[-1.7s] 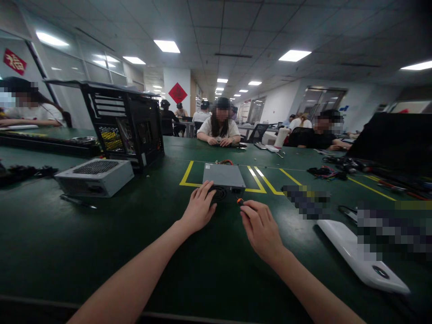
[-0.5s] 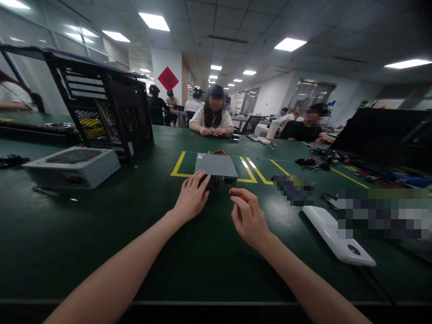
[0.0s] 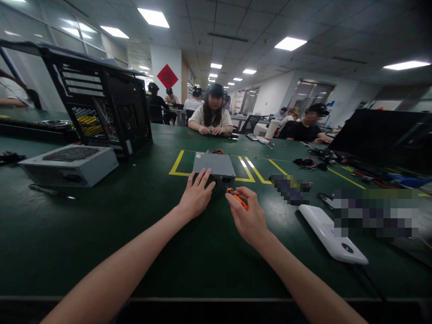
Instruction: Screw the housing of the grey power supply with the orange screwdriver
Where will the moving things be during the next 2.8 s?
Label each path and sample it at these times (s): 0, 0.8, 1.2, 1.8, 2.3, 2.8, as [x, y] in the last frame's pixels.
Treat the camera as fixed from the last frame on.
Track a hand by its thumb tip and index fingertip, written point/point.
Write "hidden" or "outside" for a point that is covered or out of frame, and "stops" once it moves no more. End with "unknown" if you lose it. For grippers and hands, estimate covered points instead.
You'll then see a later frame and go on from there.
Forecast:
orange and black screwdriver: [236, 196] [235, 199] [233, 202] [232, 202] [232, 202] [229, 205]
right hand: [234, 205]/[225, 196] [233, 206]/[230, 200] [230, 207]/[228, 201] [226, 209]/[228, 211] [226, 210]/[226, 208] [222, 211]/[222, 205]

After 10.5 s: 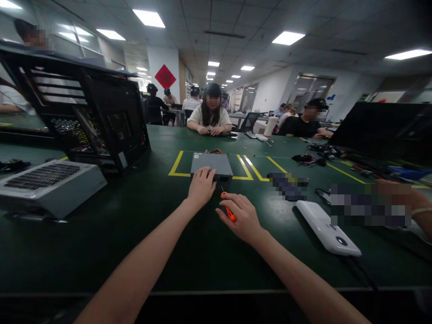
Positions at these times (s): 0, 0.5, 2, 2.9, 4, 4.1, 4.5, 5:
orange and black screwdriver: [227, 205] [227, 203] [231, 201] [231, 203] [243, 202] [243, 204] [250, 203] [257, 199]
left hand: [215, 183]/[216, 171] [215, 180]/[216, 172] [216, 179]/[217, 172] [215, 179]/[216, 172] [226, 183]/[226, 171] [223, 182]/[224, 171] [217, 195]/[217, 194] [220, 194]/[220, 196]
right hand: [220, 211]/[221, 205] [224, 210]/[221, 203] [229, 206]/[228, 198] [232, 210]/[226, 204] [241, 207]/[237, 202] [241, 208]/[238, 203] [247, 208]/[244, 203] [254, 201]/[252, 197]

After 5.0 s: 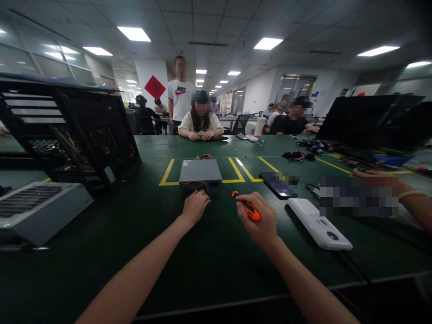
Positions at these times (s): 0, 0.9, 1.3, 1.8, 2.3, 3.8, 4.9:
orange and black screwdriver: [242, 202] [282, 249] [274, 248] [264, 246] [234, 256] [231, 210] [231, 195]
left hand: [210, 200]/[211, 202] [211, 216]/[212, 216] [211, 219]/[213, 219] [208, 212]/[207, 211] [202, 206]/[202, 195] [214, 194]/[215, 188] [212, 200]/[213, 185]
right hand: [240, 205]/[237, 201] [289, 240]/[272, 245] [275, 237]/[262, 241] [266, 247]/[262, 244] [238, 276]/[235, 260] [233, 208]/[230, 208] [233, 203]/[229, 197]

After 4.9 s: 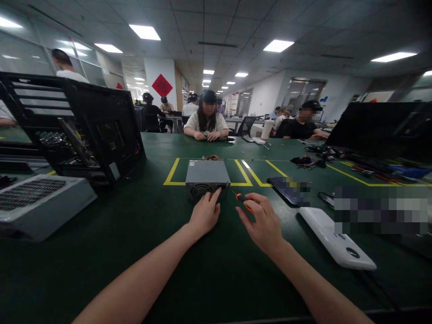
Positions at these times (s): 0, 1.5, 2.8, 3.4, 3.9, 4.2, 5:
orange and black screwdriver: [242, 201] [242, 203] [243, 201] [241, 204] [241, 204] [242, 206] [239, 212]
left hand: [219, 204]/[221, 188] [221, 206]/[224, 188] [218, 206]/[222, 188] [192, 173]/[179, 163] [195, 180]/[187, 164] [220, 206]/[225, 196] [218, 202]/[222, 190]

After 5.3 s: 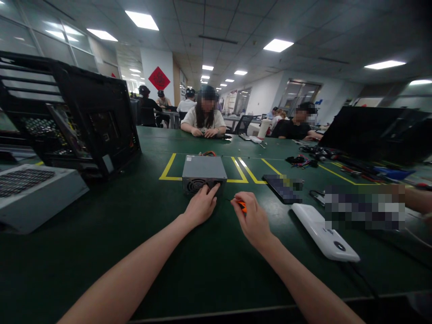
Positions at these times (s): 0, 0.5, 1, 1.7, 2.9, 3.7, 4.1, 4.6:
orange and black screwdriver: [240, 203] [270, 193] [240, 202] [224, 204] [238, 202] [234, 207] [234, 205] [233, 209]
right hand: [233, 203]/[234, 196] [267, 191]/[270, 186] [243, 196]/[243, 190] [221, 207]/[222, 202] [237, 209]/[233, 206] [232, 213]/[230, 206] [230, 211]/[233, 202] [228, 215]/[228, 209]

